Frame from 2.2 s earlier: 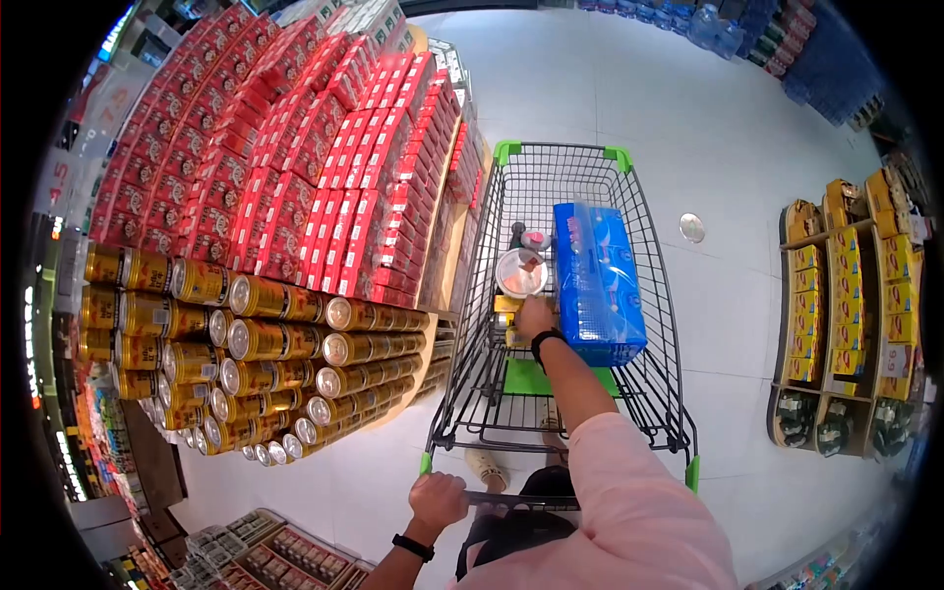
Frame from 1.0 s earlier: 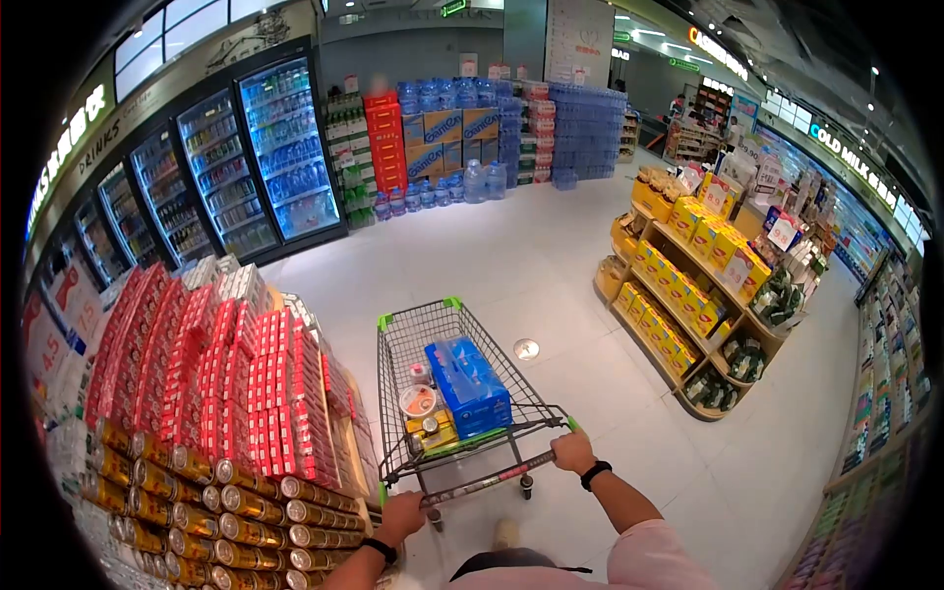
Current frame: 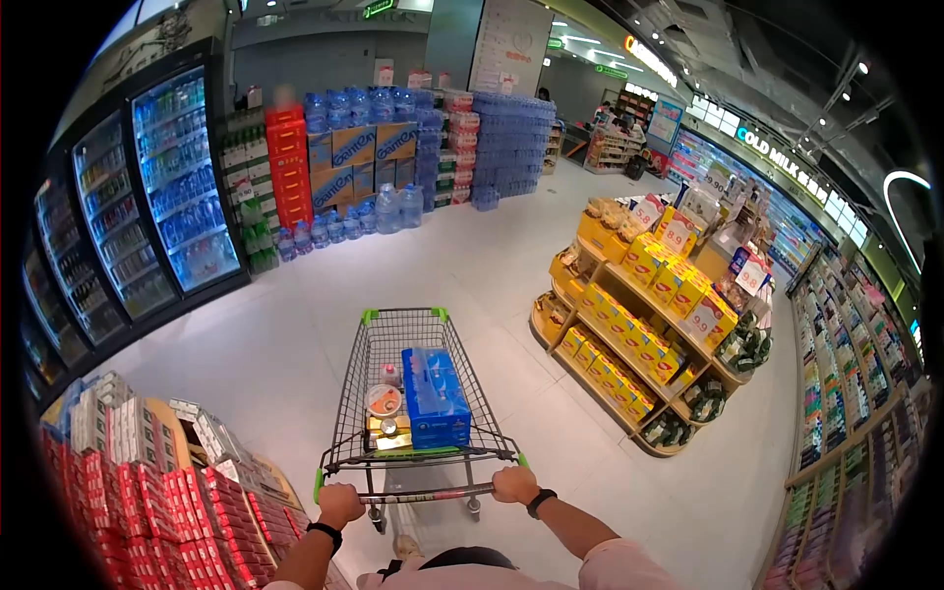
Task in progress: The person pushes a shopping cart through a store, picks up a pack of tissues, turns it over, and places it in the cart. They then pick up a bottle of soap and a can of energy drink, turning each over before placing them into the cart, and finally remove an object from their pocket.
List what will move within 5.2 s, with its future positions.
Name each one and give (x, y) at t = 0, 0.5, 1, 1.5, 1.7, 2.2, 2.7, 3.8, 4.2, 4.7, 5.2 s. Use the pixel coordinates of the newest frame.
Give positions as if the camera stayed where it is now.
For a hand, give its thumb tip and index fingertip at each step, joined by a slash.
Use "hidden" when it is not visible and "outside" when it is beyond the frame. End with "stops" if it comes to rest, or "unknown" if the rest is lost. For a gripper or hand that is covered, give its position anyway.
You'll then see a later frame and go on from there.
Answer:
wire shopping cart with green corners: (413, 401) (409, 317) (417, 256) (427, 217) (435, 207) (454, 188) (472, 179) (529, 168) (546, 167) (569, 169) (587, 170)
left hand: (360, 502)/(348, 501) (352, 393)/(343, 393) (358, 313)/(353, 313) (375, 250)/(372, 251) (385, 234)/(383, 235) (413, 211)/(409, 211) (428, 190)/(425, 190) (494, 170)/(490, 169) (515, 169)/(512, 168) (542, 169)/(540, 168) (564, 170)/(562, 169)
right hand: (498, 489)/(505, 488) (471, 396)/(478, 396) (457, 318)/(463, 319) (451, 265)/(458, 269) (454, 250)/(460, 254) (471, 221)/(476, 224) (474, 206)/(479, 209) (523, 184)/(525, 187) (542, 182)/(544, 184) (569, 184)/(571, 186) (590, 184)/(591, 186)

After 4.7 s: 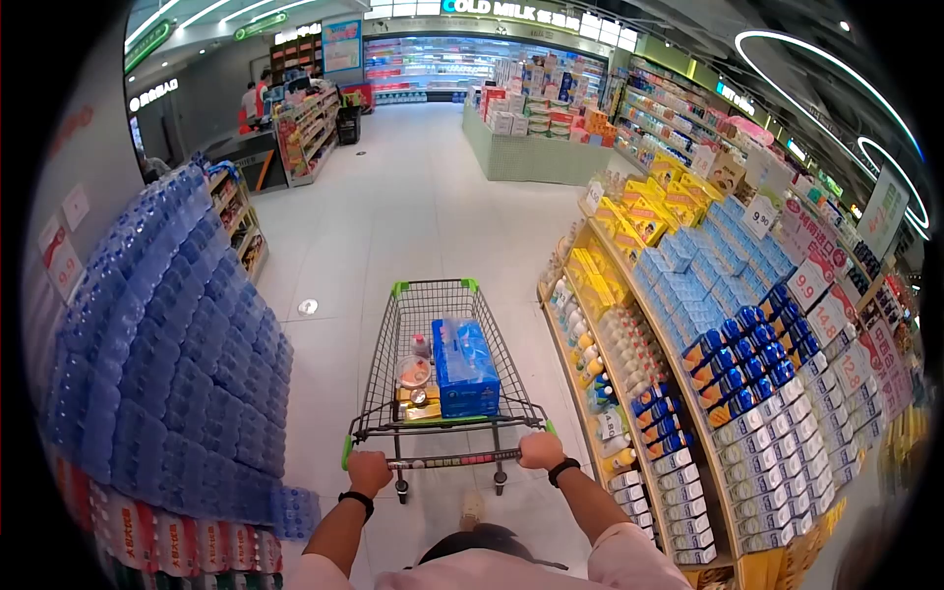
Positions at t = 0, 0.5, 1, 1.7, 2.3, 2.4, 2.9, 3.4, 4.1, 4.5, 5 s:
wire shopping cart with green corners: (443, 369) (443, 269) (446, 210) (450, 163) (446, 139) (445, 136) (443, 125) (441, 115) (437, 106) (434, 101) (433, 96)
left hand: (387, 467)/(379, 468) (398, 344)/(392, 346) (410, 261)/(405, 262) (421, 197)/(419, 198) (423, 162)/(418, 162) (422, 157)/(419, 158) (425, 144)/(421, 144) (427, 129)/(423, 130) (423, 119)/(421, 119) (424, 112)/(421, 112) (422, 107)/(419, 107)
right hand: (524, 457)/(530, 454) (512, 336)/(516, 334) (501, 257)/(504, 258) (491, 193)/(493, 195) (477, 162)/(479, 163) (476, 158)/(478, 159) (470, 141)/(471, 142) (466, 129)/(468, 130) (459, 116)/(461, 117) (456, 110)/(457, 111) (451, 104)/(453, 105)

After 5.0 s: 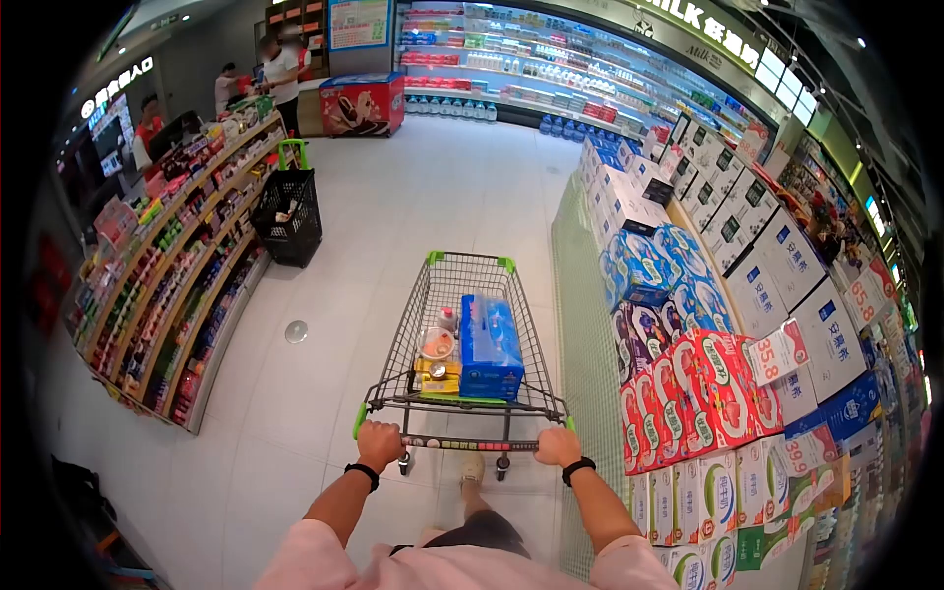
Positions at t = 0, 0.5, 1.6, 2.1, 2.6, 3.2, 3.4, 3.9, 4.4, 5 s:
wire shopping cart with green corners: (469, 347) (473, 254) (476, 156) (473, 134) (469, 119) (459, 113) (456, 110) (450, 105) stops
left hand: (403, 438)/(391, 439) (419, 316)/(412, 317) (447, 177)/(442, 176) (456, 148)/(452, 147) (465, 131)/(464, 131) (477, 120)/(476, 120) (479, 115)/(478, 115) (481, 105)/(480, 105) stops
right hand: (543, 450)/(548, 447) (537, 323)/(540, 323) (521, 179)/(523, 181) (516, 150)/(518, 150) (516, 130)/(516, 131) (506, 114)/(506, 114) (501, 109)/(501, 110) (493, 100)/(492, 101) (488, 96)/(488, 95) (490, 93)/(489, 92)

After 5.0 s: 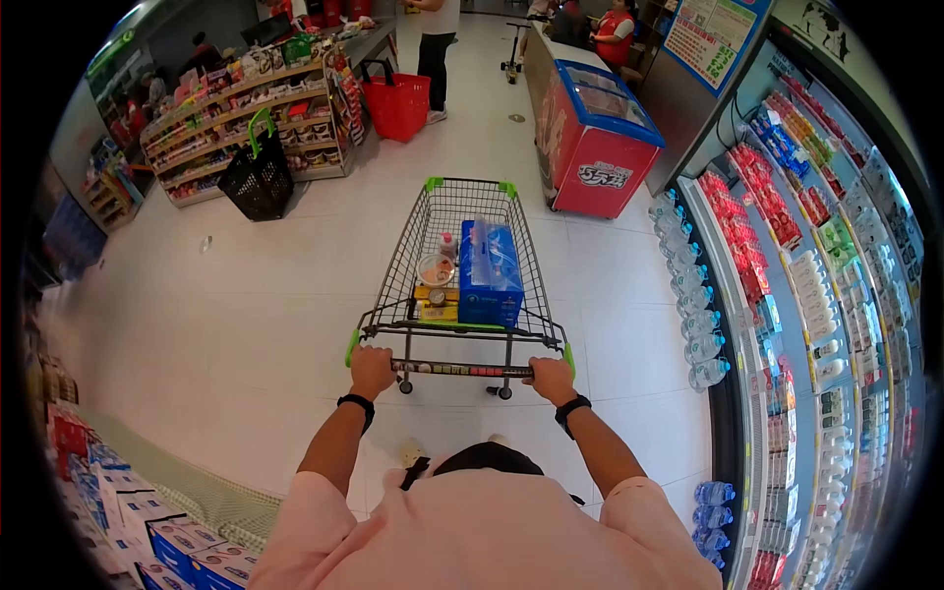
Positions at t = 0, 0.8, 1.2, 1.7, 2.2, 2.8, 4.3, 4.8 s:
left hand: (396, 364)/(386, 364) (486, 455)/(483, 448) (512, 459)/(510, 453) (503, 454)/(504, 451) (489, 433)/(496, 431) (458, 473)/(469, 473) (478, 462)/(488, 453) (414, 374)/(414, 360)
right hand: (530, 376)/(535, 371) (535, 480)/(545, 481) (559, 463)/(559, 465) (569, 470)/(573, 473) (471, 442)/(469, 438) (516, 460)/(511, 455) (509, 460)/(506, 442) (477, 383)/(473, 373)

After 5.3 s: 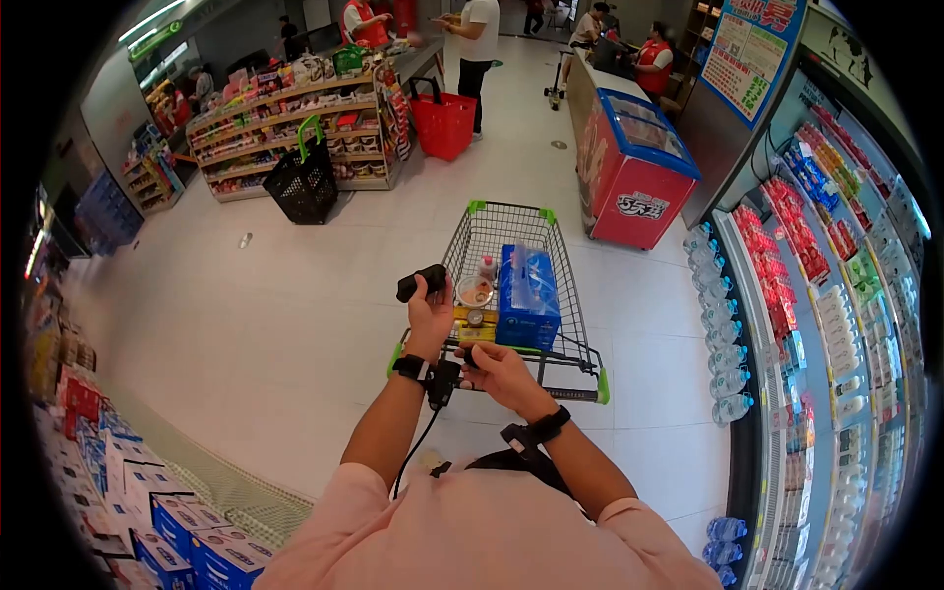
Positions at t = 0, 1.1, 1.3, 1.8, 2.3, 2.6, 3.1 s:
oblong black device: (422, 283) (389, 273) (374, 275) (371, 281) (493, 346) (540, 337) (543, 293)
small black gadget: (472, 355) (457, 364) (450, 364) (442, 373) (463, 362) (474, 357) (518, 355)
left hand: (416, 275)/(430, 272) (392, 264)/(395, 260) (378, 266)/(380, 263) (378, 272)/(381, 269) (509, 370)/(501, 366) (488, 361)/(484, 358) (508, 353)/(522, 352)
right hand: (476, 348)/(461, 346) (448, 376)/(449, 351) (439, 378)/(445, 352) (431, 391)/(436, 364) (479, 360)/(495, 326) (533, 330)/(532, 318) (555, 276)/(544, 276)

